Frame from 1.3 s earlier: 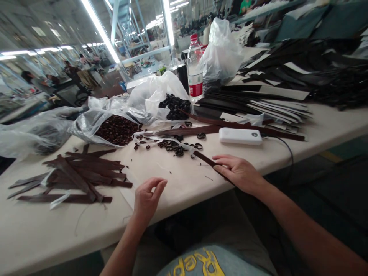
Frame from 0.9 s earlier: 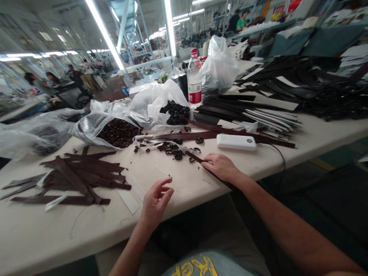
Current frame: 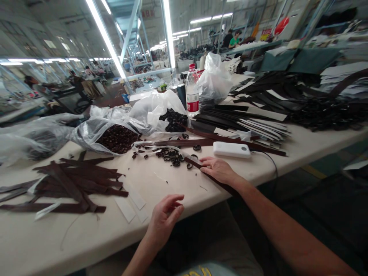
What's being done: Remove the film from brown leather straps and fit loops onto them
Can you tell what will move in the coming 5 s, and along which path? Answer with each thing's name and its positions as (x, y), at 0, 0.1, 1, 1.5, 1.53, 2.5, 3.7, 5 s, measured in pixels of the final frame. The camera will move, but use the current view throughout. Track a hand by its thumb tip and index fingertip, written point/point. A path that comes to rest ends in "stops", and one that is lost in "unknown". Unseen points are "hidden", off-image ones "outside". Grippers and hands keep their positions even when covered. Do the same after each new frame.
long brown leather strap: (210, 176) (209, 176) (197, 200) (200, 195) (198, 197) (173, 226) (134, 268) (161, 235)
clear plastic film sleeve: (174, 150) (174, 150) (201, 162) (190, 171) (190, 173) (123, 192) outside (157, 237)
left hand: (182, 206)/(185, 199) (182, 207)/(185, 201) (186, 208)/(190, 205) (171, 177)/(171, 183) (171, 176)/(171, 182) (122, 205)/(123, 207) (111, 275)/(119, 269) (154, 248)/(159, 234)
right hand: (202, 168)/(200, 171) (202, 168)/(200, 172) (178, 184)/(179, 191) (202, 197)/(203, 205) (203, 202)/(204, 210) (186, 237)/(187, 245) (143, 266)/(153, 274) (179, 205)/(178, 198)

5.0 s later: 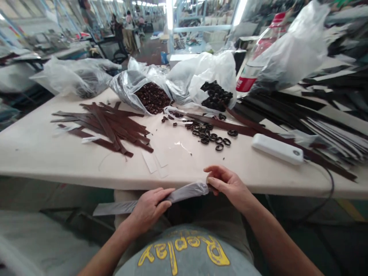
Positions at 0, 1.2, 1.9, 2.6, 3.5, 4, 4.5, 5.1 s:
long brown leather strap: (179, 195) (191, 185) (192, 198) (186, 198) (191, 199) (187, 192) (189, 195) (199, 191)
clear plastic film sleeve: (179, 195) hidden (206, 202) (198, 202) (204, 205) hidden hidden hidden
left hand: (170, 201)/(175, 193) (185, 191)/(186, 190) (171, 188)/(167, 196) (183, 194)/(182, 199) (170, 189)/(168, 195) (182, 191)/(181, 197) (185, 195)/(185, 194) (197, 190)/(198, 192)
right hand: (206, 178)/(204, 172) (199, 187)/(204, 200) (202, 205)/(206, 210) (197, 206)/(198, 213) (203, 206)/(202, 211) (190, 197)/(186, 190) (193, 198)/(189, 201) (201, 194)/(199, 197)

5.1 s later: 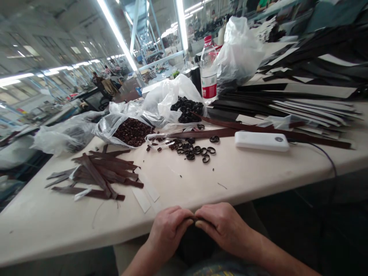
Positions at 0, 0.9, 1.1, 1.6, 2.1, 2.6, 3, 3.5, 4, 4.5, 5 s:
long brown leather strap: (194, 219) (220, 173) (220, 174) (220, 175) (213, 179) stops
black leather loop: hidden hidden (177, 151) (172, 163) (174, 177) (200, 151) hidden hidden hidden hidden hidden
black leather loop: hidden hidden hidden hidden hidden hidden (191, 151) (181, 155) (177, 155) (194, 165) (236, 174)
left hand: (191, 220)/(194, 221) (199, 158)/(200, 157) (179, 155)/(181, 154) (172, 162)/(172, 162) (173, 178)/(173, 172) (198, 156)/(200, 150) (192, 153)/(194, 148) (177, 158)/(175, 158) (176, 153)/(174, 156) (196, 164)/(191, 165) (196, 158)/(195, 148)
right hand: (196, 223)/(197, 226) (220, 175)/(216, 179) (218, 175)/(215, 180) (217, 176)/(214, 179) (211, 181)/(208, 182) (215, 179)/(211, 179) stops

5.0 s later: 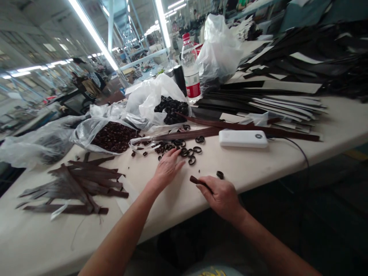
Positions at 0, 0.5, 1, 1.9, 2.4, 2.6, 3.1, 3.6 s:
long brown leather strap: (199, 182) (208, 160) (210, 160) (229, 195) (230, 196) (230, 196) (226, 180) (177, 208)
bunch of black leather loops: (187, 152) (208, 149) (206, 151) stops
small brown leather loop: hidden hidden hidden hidden hidden hidden (143, 155) (146, 214)
left hand: (182, 160)/(181, 150) (197, 144)/(202, 131) (154, 160)/(161, 156) (188, 150)/(192, 141) (159, 156)/(161, 157) (152, 164)/(155, 163) (145, 161)/(147, 162) (140, 210)/(150, 205)
right hand: (199, 185)/(197, 182) (206, 163)/(203, 164) (208, 161)/(205, 162) (211, 158)/(209, 161) (210, 158)/(209, 161) (209, 159)/(209, 161) (211, 160)/(213, 158) (176, 211)/(175, 210)

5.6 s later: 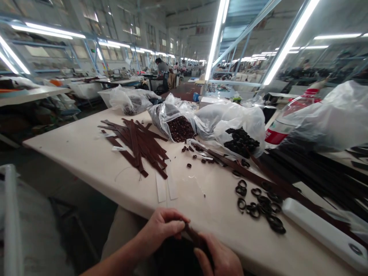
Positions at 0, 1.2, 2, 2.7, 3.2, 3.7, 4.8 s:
long brown leather strap: (194, 236) (182, 242) (178, 240) (240, 225) outside outside (200, 229)
clear plastic film sleeve: hidden hidden hidden hidden (245, 269) outside (195, 219)
small brown leather loop: (186, 226) (191, 254) (193, 258) (238, 237) hidden hidden hidden
left hand: (187, 225)/(189, 224) (187, 259)/(191, 246) (192, 264)/(194, 252) outside/(212, 236) (199, 257)/(204, 256) outside (215, 249)/(216, 246)
right hand: (198, 247)/(196, 238) (191, 268)/outside (192, 264)/outside (233, 243)/(226, 257) (324, 272)/(314, 269) outside/(264, 268) (213, 260)/outside

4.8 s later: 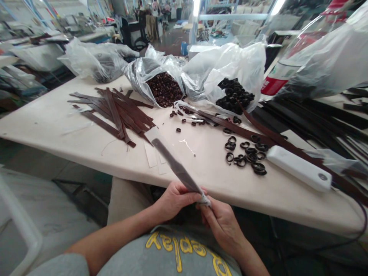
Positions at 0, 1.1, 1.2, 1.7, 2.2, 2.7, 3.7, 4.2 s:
long brown leather strap: (190, 184) (189, 193) (191, 191) (188, 190) (187, 190) (185, 186) (184, 183) (175, 178)
clear plastic film sleeve: (185, 177) (185, 188) (187, 185) (188, 189) (197, 199) (197, 199) (194, 199) (188, 196)
left hand: (202, 197)/(205, 194) (199, 207)/(207, 186) (194, 205)/(202, 180) (178, 171)/(186, 170) (199, 195)/(205, 195) (191, 197)/(204, 188) (191, 187)/(199, 192) (177, 176)/(184, 182)
right hand: (202, 204)/(201, 217) (196, 204)/(192, 212) (198, 202)/(196, 216) (195, 202)/(197, 216) (200, 200)/(193, 199) (198, 203)/(197, 217) (199, 200)/(191, 201) (231, 193)/(223, 193)

